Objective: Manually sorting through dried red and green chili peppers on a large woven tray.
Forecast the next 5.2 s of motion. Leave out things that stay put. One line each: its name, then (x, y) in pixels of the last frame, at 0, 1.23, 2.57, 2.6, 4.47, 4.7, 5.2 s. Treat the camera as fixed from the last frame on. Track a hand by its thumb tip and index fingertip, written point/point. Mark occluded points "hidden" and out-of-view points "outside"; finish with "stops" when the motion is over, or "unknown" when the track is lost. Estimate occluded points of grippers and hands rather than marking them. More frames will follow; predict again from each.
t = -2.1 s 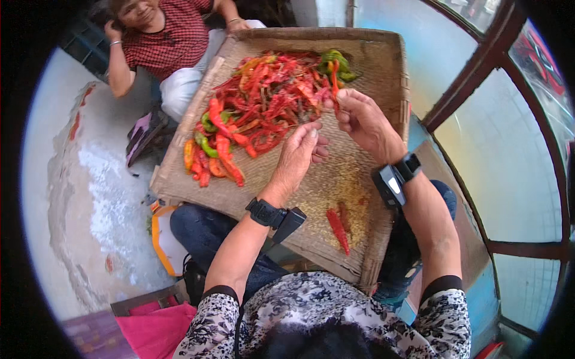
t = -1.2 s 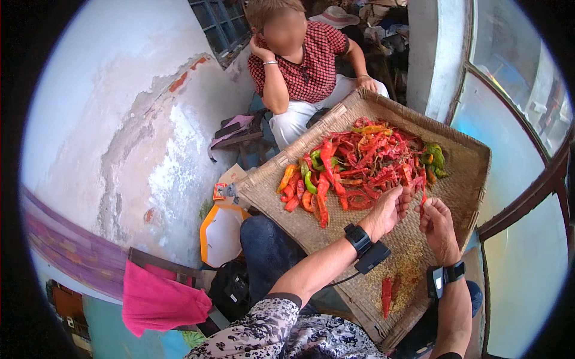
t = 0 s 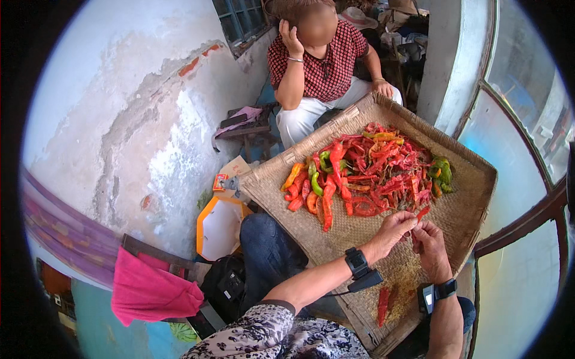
small thin red chili: (422, 214) (390, 238) (390, 238) (390, 238) hidden hidden hidden
yellow-orange chili with a green end: (385, 136) (385, 136) (385, 136) (385, 136) (420, 224) (416, 226) (429, 216)
pile of dried red chilies: (386, 171) (386, 171) (395, 172) (396, 172) (409, 241) (411, 246) (411, 246)
slender orange chili: hidden hidden hidden hidden (420, 236) (413, 266) (413, 266)
left hand: (414, 219)/(416, 221) (392, 298)/(392, 293) (384, 186)/(382, 172) (382, 179)/(379, 163) (403, 244)/(411, 213) (394, 251)/(407, 212) (422, 225)/(425, 197)
right hand: (415, 225)/(416, 230) (445, 220)/(444, 224) (432, 215)/(433, 203) (431, 216)/(432, 205) (436, 236)/(436, 222) (432, 239)/(434, 230) (448, 234)/(445, 232)

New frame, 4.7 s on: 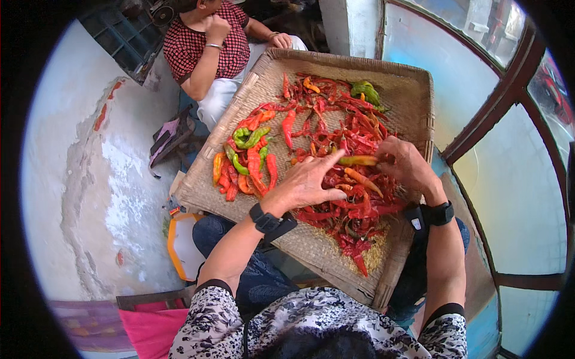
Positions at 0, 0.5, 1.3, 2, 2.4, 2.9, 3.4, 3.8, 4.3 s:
yellow-orange chili with a green end: (359, 161) (365, 145) (304, 78) (302, 108) stops
slender red chili: hidden hidden hidden hidden (334, 135) (320, 77) hidden hidden hidden
broad wrinkled red chili: hidden hidden hidden hidden hidden hidden (360, 153) (376, 138) (372, 135)
left hand: (344, 196)/(341, 150) (355, 159)/(347, 128) (285, 84)/(289, 88) (363, 165)/(362, 154) (340, 145)/(339, 144) (324, 103)/(314, 93) (364, 160)/(361, 148) (361, 139)/(359, 135) (354, 143)/(353, 138)
right hand: (381, 167)/(380, 157) (389, 157)/(386, 156) (386, 147)/(384, 144) (389, 142)/(386, 139) (379, 161)/(376, 152) (379, 152)/(376, 143) (378, 156)/(376, 151) (381, 150)/(382, 128) (371, 162)/(374, 153)

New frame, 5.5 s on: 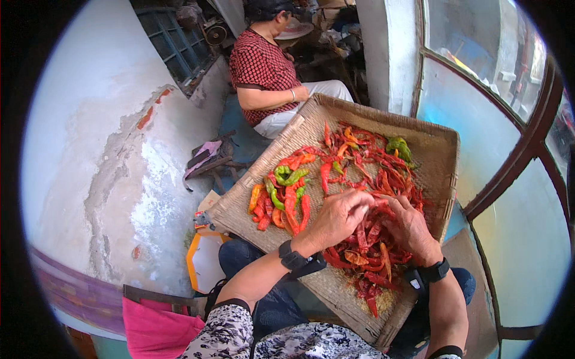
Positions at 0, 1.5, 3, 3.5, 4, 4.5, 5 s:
left hand: (364, 206)/(370, 201) (367, 197)/(365, 197) (370, 218)/(379, 203) (350, 140)/(348, 121) (350, 140)/(345, 126) (364, 213)/(359, 210) (354, 205)/(352, 207)
right hand: (387, 222)/(385, 199) (394, 219)/(401, 187) (394, 222)/(393, 210) (404, 207)/(406, 201) (417, 193)/(422, 172) (402, 215)/(404, 209) (404, 209)/(403, 201)

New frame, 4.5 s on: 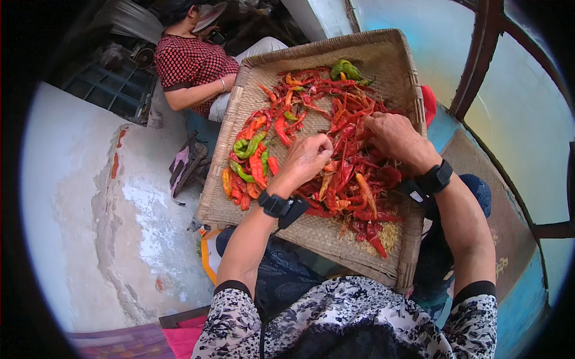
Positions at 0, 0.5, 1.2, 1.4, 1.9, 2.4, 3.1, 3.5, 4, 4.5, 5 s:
pale red dried chili: hidden hidden (350, 138) (349, 141) (275, 88) hidden hidden hidden hidden hidden hidden
left hand: (331, 151)/(325, 150) (308, 147)/(308, 150) (340, 141)/(336, 134) (347, 148)/(344, 143) (266, 89)/(251, 82) (330, 126)/(333, 122) (355, 127)/(351, 130) (305, 114)/(302, 106) (356, 143)/(353, 134) (325, 139)/(322, 125) (339, 181)/(333, 174)
right hand: (375, 137)/(374, 130) (370, 129)/(365, 122) (378, 134)/(372, 128) (376, 135)/(373, 131) (365, 123)/(367, 118) (372, 120)/(374, 115) (361, 141)/(359, 133) (372, 144)/(369, 141) (362, 140)/(366, 136) (371, 146)/(361, 132) (377, 155)/(373, 150)

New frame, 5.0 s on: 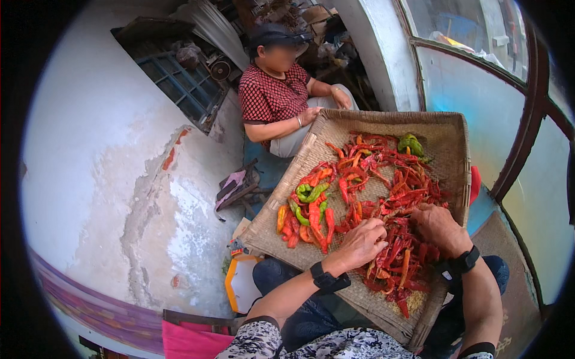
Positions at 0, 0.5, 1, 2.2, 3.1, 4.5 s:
left hand: (385, 244)/(381, 237) (380, 235)/(380, 230) (391, 232)/(391, 226) (396, 201)/(391, 197) (401, 184)/(400, 185) (371, 161)/(371, 158)
right hand: (422, 227)/(420, 222) (423, 216)/(422, 211) (406, 240)/(401, 228) (438, 175)/(436, 168) (444, 172)/(439, 163) (415, 220)/(411, 211)

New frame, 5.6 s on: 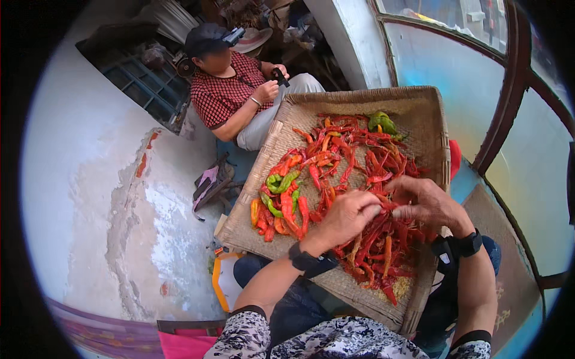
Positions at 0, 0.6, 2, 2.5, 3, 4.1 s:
pile of dried red chilies: (377, 229) (377, 229) (380, 216) (379, 228) (379, 234) (378, 227)
left hand: (377, 206)/(377, 200) (390, 182)/(386, 169) (376, 160)/(379, 138) (367, 182)/(379, 172) (362, 225)/(370, 194) (358, 176)/(345, 152)
right hand: (398, 210)/(395, 188) (411, 169)/(410, 161) (434, 142)/(430, 133) (428, 144)/(422, 140) (397, 202)/(393, 191) (402, 175)/(398, 171)

